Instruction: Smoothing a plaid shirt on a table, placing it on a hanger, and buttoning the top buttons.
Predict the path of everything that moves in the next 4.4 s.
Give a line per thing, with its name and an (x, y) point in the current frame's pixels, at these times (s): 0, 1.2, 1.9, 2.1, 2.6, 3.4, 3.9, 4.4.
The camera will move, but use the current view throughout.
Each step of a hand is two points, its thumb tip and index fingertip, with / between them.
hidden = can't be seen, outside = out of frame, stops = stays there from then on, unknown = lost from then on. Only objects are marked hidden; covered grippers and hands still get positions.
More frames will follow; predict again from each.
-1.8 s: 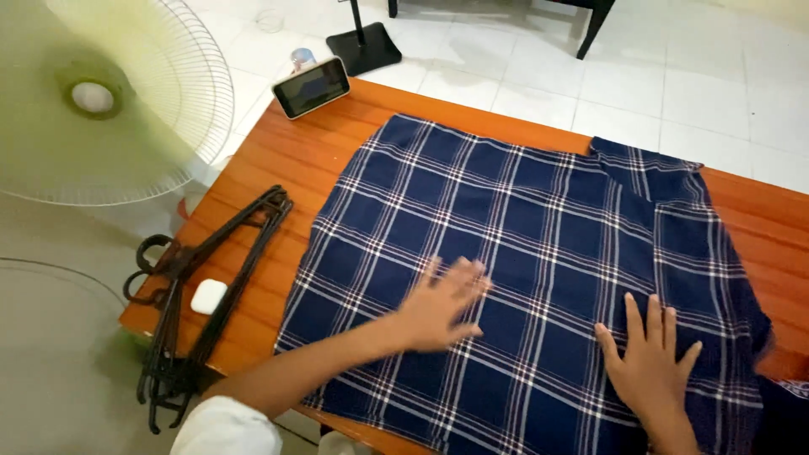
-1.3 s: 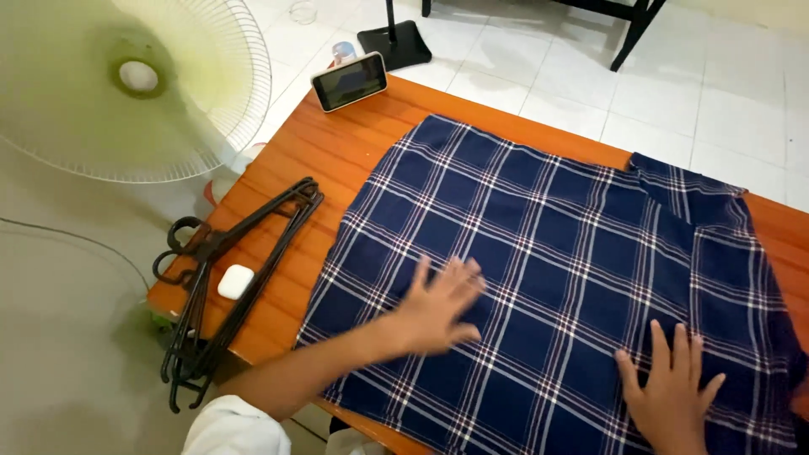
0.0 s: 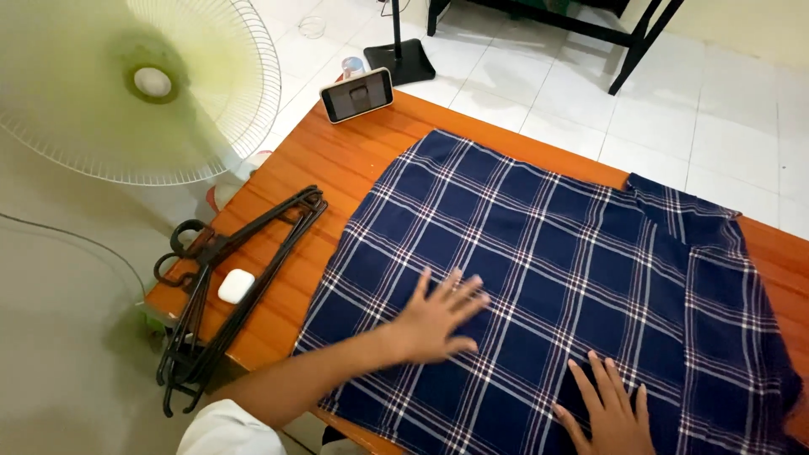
left hand: (476, 346)/(486, 295) (433, 259)/(422, 216) (469, 314)/(475, 266) (426, 249)/(410, 209) (488, 384)/(509, 334) (481, 349)/(487, 294) (459, 291)/(455, 243) (486, 373)/(495, 314)

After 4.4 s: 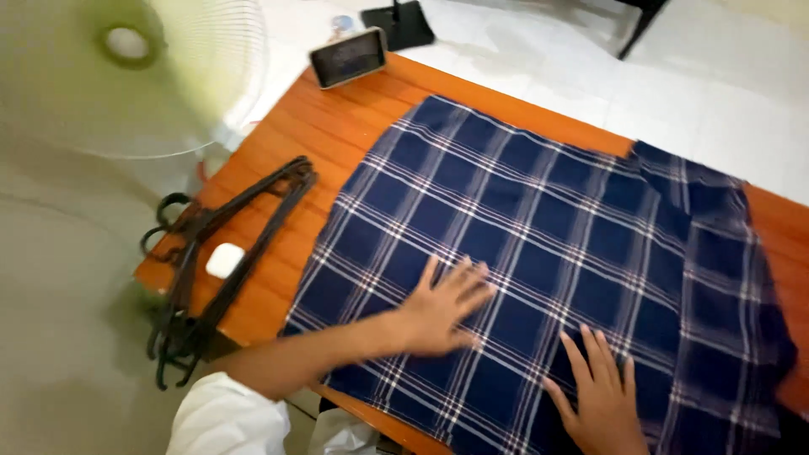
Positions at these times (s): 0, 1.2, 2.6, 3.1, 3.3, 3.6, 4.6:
left hand: (480, 346)/(491, 287) (459, 296)/(474, 250) (442, 284)/(455, 244) (444, 285)/(457, 247) (466, 324)/(476, 313) (479, 291)/(500, 311) (474, 293)/(491, 307)
right hand: (548, 381)/(566, 335) (483, 426)/(491, 365) (510, 407)/(529, 350) (606, 345)/(656, 317) (502, 407)/(517, 349) (588, 348)/(624, 311) (570, 356)/(612, 320)

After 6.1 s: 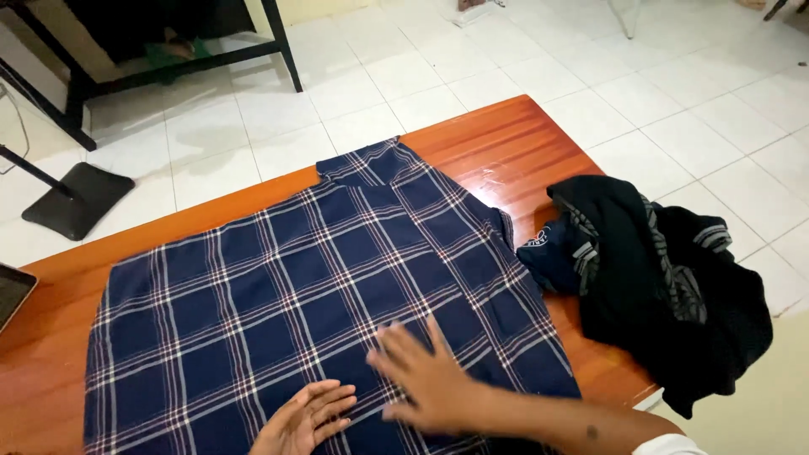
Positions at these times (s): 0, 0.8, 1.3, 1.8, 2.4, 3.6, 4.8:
left hand: (304, 389)/(336, 380) (307, 387)/(337, 381) (305, 387)/(336, 381) (306, 388)/(336, 381) (306, 387)/(337, 380) (306, 387)/(338, 379) (218, 425)/(175, 403)
right hand: (386, 401)/(378, 340) (385, 438)/(363, 384) (395, 367)/(397, 308) (428, 300)/(443, 255) (415, 320)/(417, 275) (405, 334)/(402, 286) outside/(214, 404)

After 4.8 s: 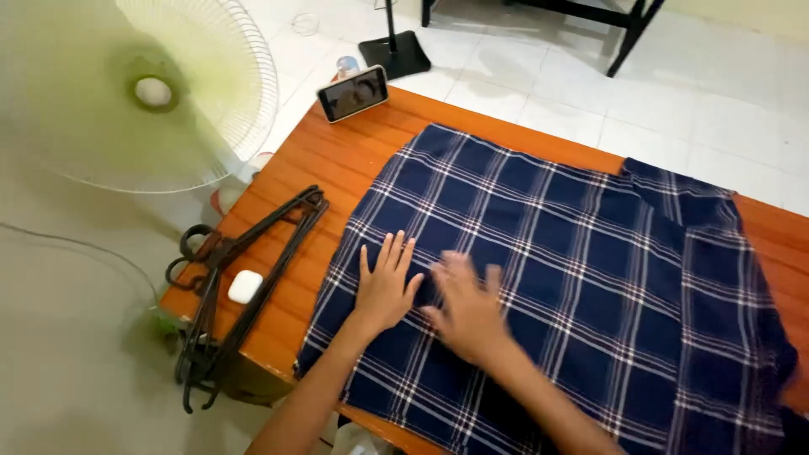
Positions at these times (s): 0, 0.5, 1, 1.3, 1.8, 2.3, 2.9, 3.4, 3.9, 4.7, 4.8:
left hand: (420, 276)/(410, 239) (431, 279)/(421, 240) outside/(678, 416) (441, 284)/(433, 243) (389, 257)/(391, 233) (453, 271)/(447, 241) (533, 342)/(542, 298) (395, 250)/(395, 227) (405, 254)/(397, 223) (402, 255)/(391, 225) (400, 255)/(389, 225)
right hand: (427, 308)/(439, 264) (619, 396)/(660, 364) (711, 434)/(733, 409) (666, 406)/(704, 385) (383, 307)/(397, 261) (672, 409)/(715, 387) (720, 417)/(733, 403) (397, 297)/(415, 252) (617, 367)/(661, 342) (667, 390)/(729, 383) (576, 364)/(618, 339)

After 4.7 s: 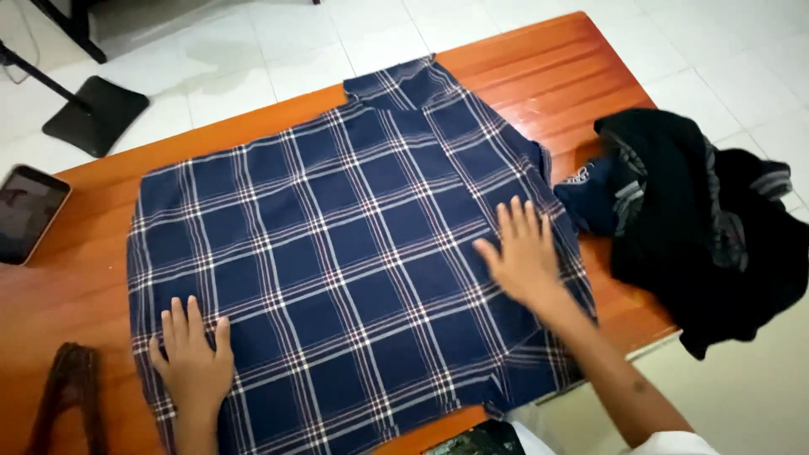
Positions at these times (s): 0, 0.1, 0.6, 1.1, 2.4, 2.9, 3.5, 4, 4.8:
left hand: (222, 321)/(187, 304) (219, 322)/(185, 306) (220, 320)/(185, 302) (504, 311)/(486, 255) (220, 324)/(165, 309) (408, 325)/(387, 274) (270, 290)/(227, 264) (353, 326)/(329, 281) (304, 305)/(262, 270)
right hand: (477, 241)/(504, 202) (414, 279)/(428, 232) (477, 261)/(484, 218) (492, 246)/(495, 214) (500, 236)/(516, 209) (429, 253)/(430, 216) (386, 273)/(376, 240) stops

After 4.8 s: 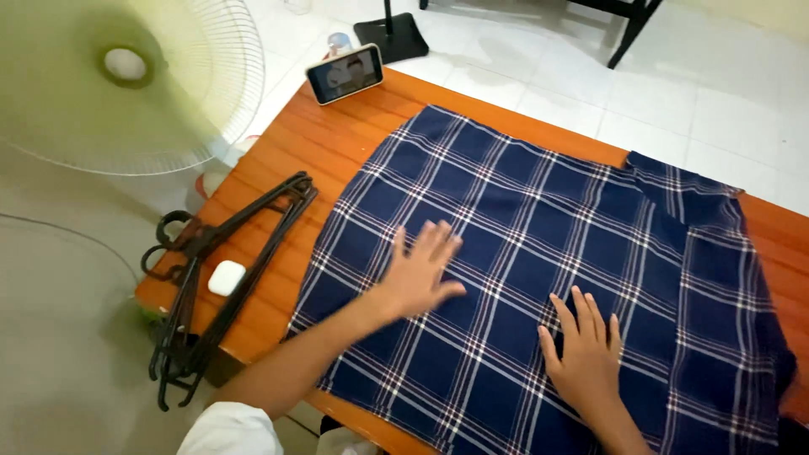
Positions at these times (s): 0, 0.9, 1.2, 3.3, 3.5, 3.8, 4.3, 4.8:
left hand: (464, 289)/(455, 236) (456, 271)/(442, 223) (492, 350)/(506, 298) (470, 286)/(467, 243) (470, 288)/(466, 242) (471, 289)/(466, 242) (490, 346)/(501, 296) (460, 282)/(451, 234)
right hand: (541, 331)/(554, 299) (545, 331)/(554, 300) (534, 387)/(519, 361) unknown

